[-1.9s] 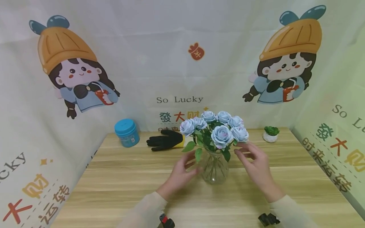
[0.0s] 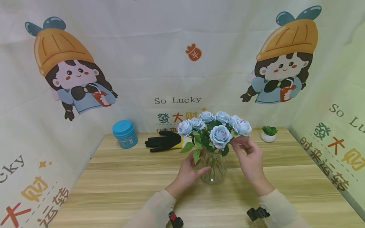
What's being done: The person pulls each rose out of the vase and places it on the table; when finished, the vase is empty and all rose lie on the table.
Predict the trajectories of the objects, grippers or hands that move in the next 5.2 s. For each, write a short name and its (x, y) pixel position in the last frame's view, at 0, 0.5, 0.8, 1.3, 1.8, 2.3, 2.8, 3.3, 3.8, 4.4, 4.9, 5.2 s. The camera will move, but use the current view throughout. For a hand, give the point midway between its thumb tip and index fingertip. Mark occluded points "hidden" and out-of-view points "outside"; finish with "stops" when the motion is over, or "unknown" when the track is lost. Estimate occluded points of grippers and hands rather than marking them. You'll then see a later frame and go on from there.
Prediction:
light blue rose: (242, 128) (249, 119) (252, 114) (264, 99) (291, 83) (295, 79) (283, 98) (278, 122) (285, 136) (291, 145) (291, 150) (292, 150)
right hand: (226, 139) (231, 133) (233, 129) (242, 117) (261, 104) (269, 102) (268, 119) (273, 138) (279, 148) (287, 155) (288, 159) (289, 159)

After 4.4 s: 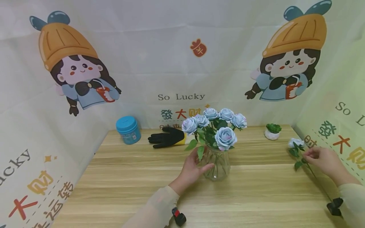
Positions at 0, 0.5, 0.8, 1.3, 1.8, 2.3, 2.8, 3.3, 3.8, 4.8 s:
light blue rose: (226, 138) (226, 138) (226, 138) (226, 138) (226, 138) (226, 138) (226, 138) (224, 136) (227, 123) (226, 119)
right hand: (291, 154) (292, 157) (292, 157) (289, 155) (262, 150) (239, 146) (225, 148) (217, 147) (215, 139) (215, 134)

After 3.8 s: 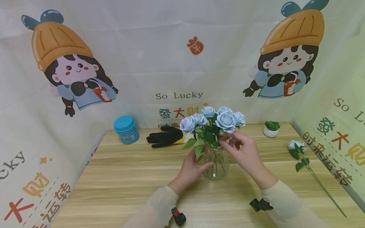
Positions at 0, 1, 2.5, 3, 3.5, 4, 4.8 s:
light blue rose: (226, 122) (225, 117) (242, 102) (255, 90) (290, 78) (307, 82) (284, 127)
right hand: (213, 138) (214, 133) (226, 120) (236, 110) (259, 101) (277, 104) (275, 141)

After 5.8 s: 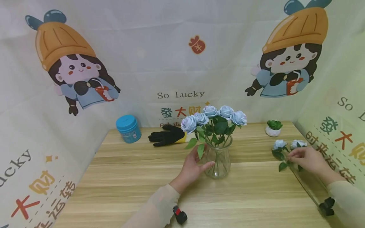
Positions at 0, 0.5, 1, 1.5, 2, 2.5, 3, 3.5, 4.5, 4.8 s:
light blue rose: (239, 118) (239, 118) (239, 118) (239, 118) (239, 118) (239, 118) (239, 117) (240, 115) (249, 102) (256, 97)
right hand: (276, 155) (275, 156) (273, 153) (249, 148) (232, 138) (226, 132) (223, 131) (225, 129) (231, 118) (236, 113)

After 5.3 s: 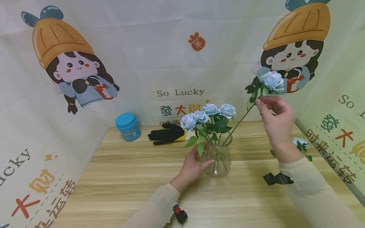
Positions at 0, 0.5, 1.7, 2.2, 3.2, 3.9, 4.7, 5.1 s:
light blue rose: (272, 82) (302, 70) (274, 111) (262, 129) (260, 139) (254, 140) stops
right hand: (249, 101) (270, 91) (261, 127) (256, 141) (256, 149) (252, 145) (230, 135) (212, 135)

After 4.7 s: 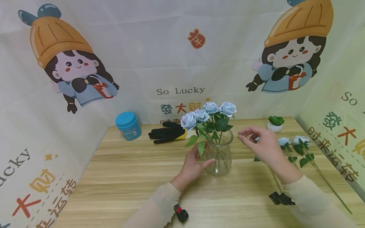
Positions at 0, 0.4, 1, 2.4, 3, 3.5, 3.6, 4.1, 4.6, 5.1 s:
light blue rose: (189, 121) (189, 121) (189, 121) (194, 114) (208, 97) (227, 77) (232, 71) (259, 48) (267, 73) (266, 99)
right hand: (230, 134) (212, 134) (200, 133) (201, 129) (207, 120) (219, 104) (223, 101) (241, 86) (253, 102) (256, 122)

